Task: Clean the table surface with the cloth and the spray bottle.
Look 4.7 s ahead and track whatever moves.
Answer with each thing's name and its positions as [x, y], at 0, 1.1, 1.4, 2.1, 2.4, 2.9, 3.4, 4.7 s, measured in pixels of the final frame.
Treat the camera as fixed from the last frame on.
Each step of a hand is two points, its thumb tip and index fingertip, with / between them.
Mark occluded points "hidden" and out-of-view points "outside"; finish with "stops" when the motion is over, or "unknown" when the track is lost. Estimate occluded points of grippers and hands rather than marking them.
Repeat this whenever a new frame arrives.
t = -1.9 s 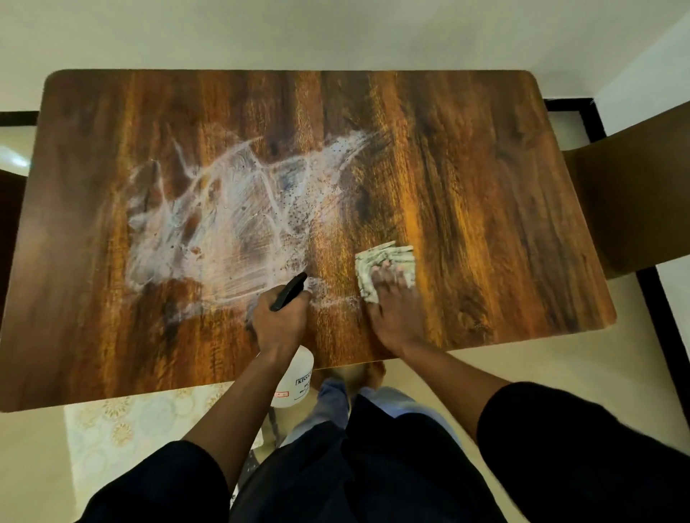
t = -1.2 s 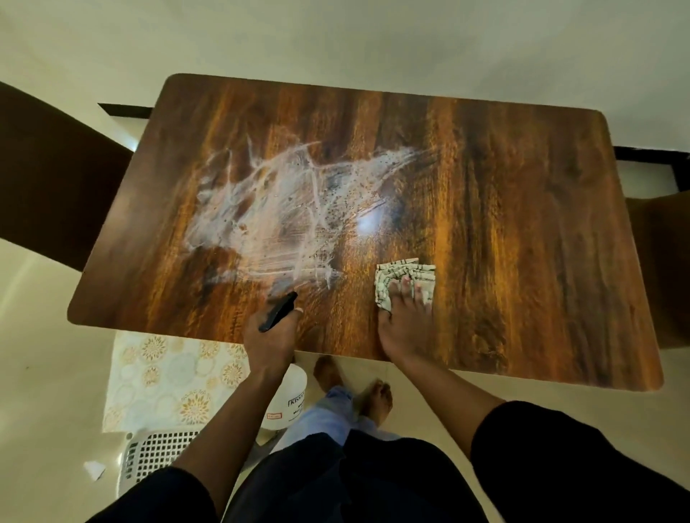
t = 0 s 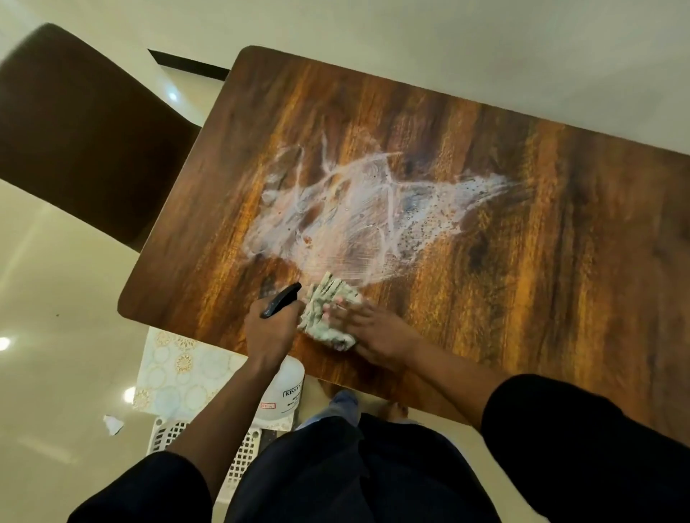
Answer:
folded checked cloth: [330, 311] [332, 252] [289, 308] [289, 254] [255, 282] [243, 255] [314, 249] [282, 236]
white spray bottle with black nozzle: [280, 359] [261, 349] [251, 348] [228, 342] [221, 339] [209, 332] [231, 300] [228, 278]
left hand: [303, 305]/[291, 304] [276, 288]/[266, 294] [264, 290]/[254, 293] [236, 281]/[236, 295] [226, 278]/[217, 290] [212, 272]/[208, 282] [244, 245]/[246, 262] [245, 225]/[242, 246]
right hand: [352, 341]/[328, 313] [323, 285]/[324, 250] [288, 346]/[273, 319] [283, 288]/[280, 253] [269, 312]/[243, 287] [243, 290]/[233, 261] [321, 281]/[314, 250] [285, 268]/[278, 239]

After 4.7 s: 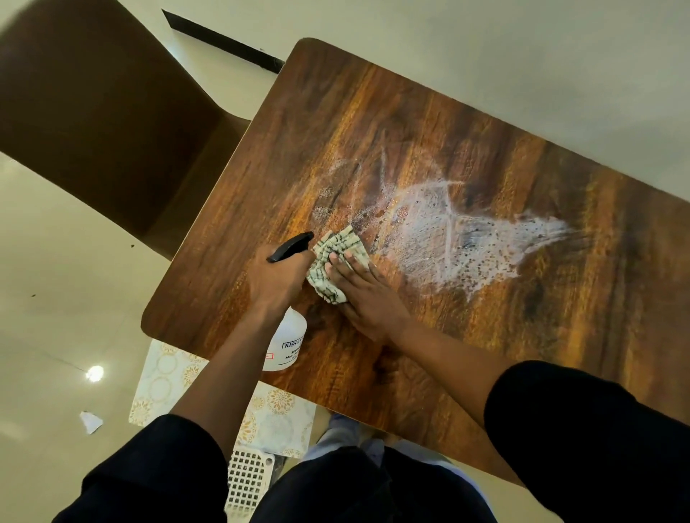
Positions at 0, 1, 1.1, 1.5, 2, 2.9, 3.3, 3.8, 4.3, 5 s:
folded checked cloth: [337, 263] [331, 163] [365, 140] [346, 149] [323, 175] [468, 302] [513, 301] [532, 280] [600, 229] [587, 214]
white spray bottle with black nozzle: [285, 312] [268, 297] [271, 294] [264, 298] [271, 300] [382, 349] [440, 365] [487, 349] [499, 309] [455, 306]
left hand: [312, 255]/[300, 274] [280, 237]/[278, 247] [283, 232]/[275, 242] [274, 235]/[268, 244] [284, 240]/[281, 253] [409, 294]/[406, 311] [468, 312]/[470, 328] [514, 307]/[505, 320] [541, 266]/[516, 263] [487, 261]/[482, 252]
right hand: [338, 299]/[331, 265] [334, 192]/[327, 163] [356, 164]/[358, 136] [331, 177]/[335, 149] [327, 205]/[319, 175] [465, 337]/[459, 301] [512, 334]/[508, 298] [522, 311]/[523, 277] [582, 248]/[592, 224] [568, 229]/[575, 210]

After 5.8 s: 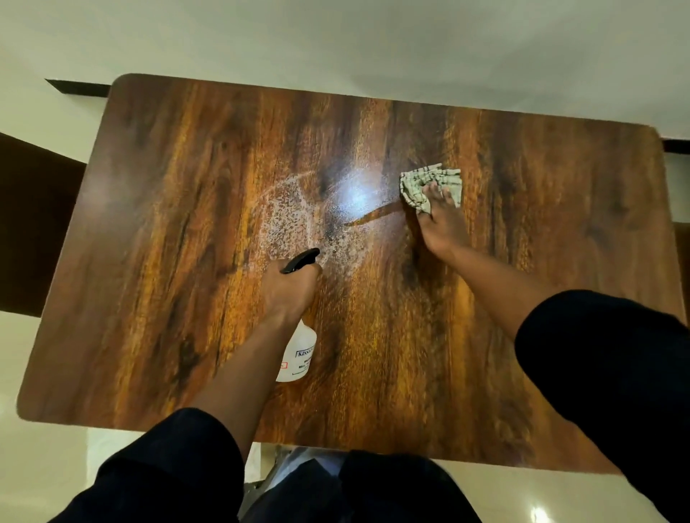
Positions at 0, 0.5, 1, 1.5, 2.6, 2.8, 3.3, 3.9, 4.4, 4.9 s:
folded checked cloth: [430, 188] [307, 242] [430, 225] [334, 294] [277, 281] [331, 246] [224, 272] [345, 210] [250, 215] [319, 168]
white spray bottle with black nozzle: [295, 324] [279, 341] [296, 365] [293, 390] [211, 360] [203, 358] [180, 340] [202, 315] [196, 295] [209, 284]
left hand: [315, 267]/[310, 269] [293, 285]/[289, 304] [306, 306]/[297, 307] [303, 328]/[301, 342] [216, 298]/[209, 300] [208, 297]/[205, 298] [181, 279]/[180, 289] [208, 258]/[216, 267] [201, 233]/[204, 244] [223, 231]/[214, 234]
right hand: [421, 212]/[425, 187] [312, 277]/[304, 243] [410, 248]/[421, 220] [350, 324]/[331, 295] [290, 316]/[274, 282] [319, 278]/[329, 244] [219, 311]/[217, 276] [322, 230]/[340, 202] [257, 248]/[250, 217] [302, 193]/[315, 163]

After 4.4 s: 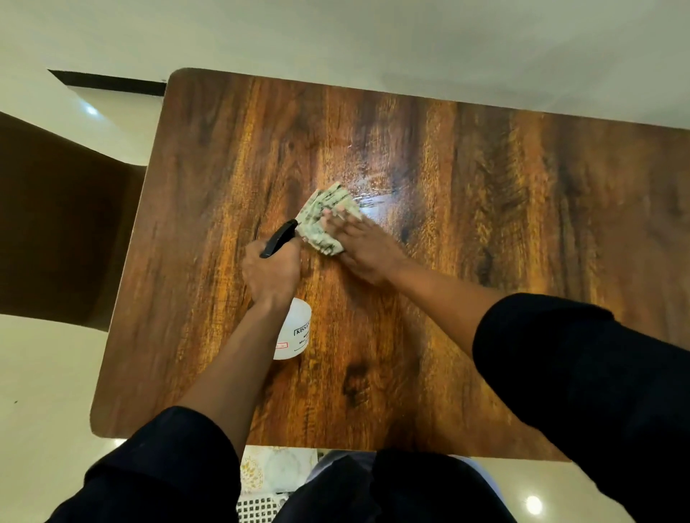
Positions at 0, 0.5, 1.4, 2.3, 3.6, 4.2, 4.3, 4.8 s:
folded checked cloth: [328, 218] [395, 170] [418, 143] [405, 171] [486, 305] [484, 335] [524, 326] [414, 408]
white spray bottle with black nozzle: [289, 302] [305, 290] [292, 290] [280, 316] [397, 409] [385, 462] [385, 464] [349, 503]
left hand: [299, 238]/[289, 249] [317, 236]/[309, 238] [296, 223]/[297, 236] [282, 258]/[289, 268] [413, 345]/[403, 350] [388, 398]/[365, 391] [392, 401]/[363, 391] [361, 438]/[342, 427]
right hand: [336, 252]/[326, 220] [377, 195]/[388, 165] [394, 160]/[411, 133] [397, 194]/[402, 167] [467, 338]/[473, 302] [488, 370]/[482, 331] [518, 359]/[520, 322] [412, 451]/[405, 407]

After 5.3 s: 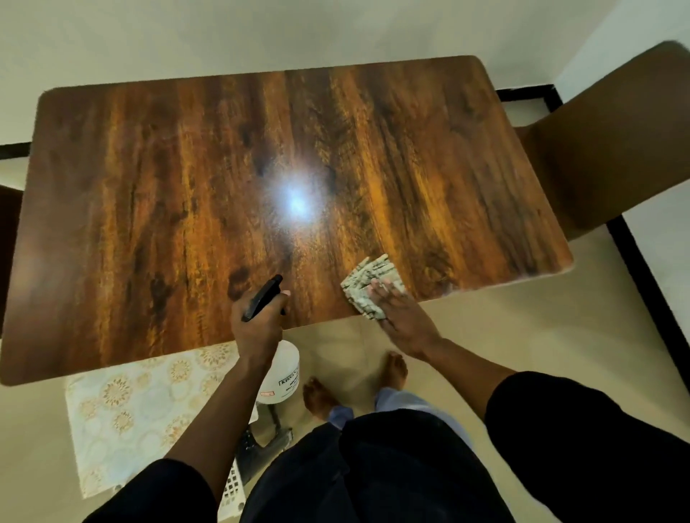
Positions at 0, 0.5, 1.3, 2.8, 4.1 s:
folded checked cloth: [372, 286] [483, 274] [540, 256] [527, 268] [532, 173]
white spray bottle with black nozzle: [274, 346] [349, 344] [417, 340] [476, 252] [507, 230]
left hand: [283, 295]/[280, 299] [371, 295]/[368, 313] [453, 302]/[433, 304] [534, 239]/[510, 232] [522, 195]/[516, 201]
right hand: [380, 317]/[371, 289] [471, 300]/[476, 272] [539, 280]/[536, 256] [520, 294]/[525, 265] [534, 196]/[527, 171]

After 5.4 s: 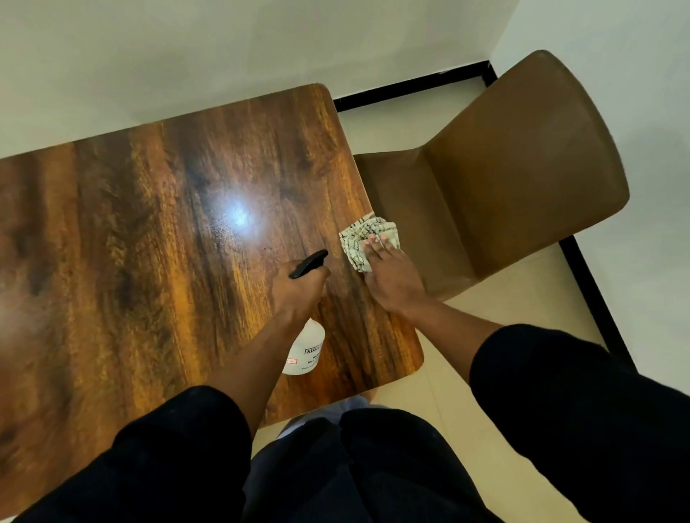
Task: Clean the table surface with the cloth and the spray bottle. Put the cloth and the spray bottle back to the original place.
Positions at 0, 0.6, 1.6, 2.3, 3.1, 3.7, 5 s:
folded checked cloth: [369, 242] [356, 219] [330, 150] [292, 92] [257, 235] [179, 406] outside
white spray bottle with black nozzle: [304, 321] [300, 293] [276, 212] [219, 207] [208, 314] outside outside
left hand: [323, 274]/[312, 281] [318, 247]/[317, 252] [287, 163]/[288, 174] [229, 163]/[223, 154] [213, 266]/[193, 270] [102, 490]/[110, 478] outside
right hand: [367, 269]/[368, 240] [355, 246]/[355, 216] [327, 173]/[331, 150] [283, 113]/[286, 93] [266, 218]/[255, 221] [179, 423]/[184, 387] outside

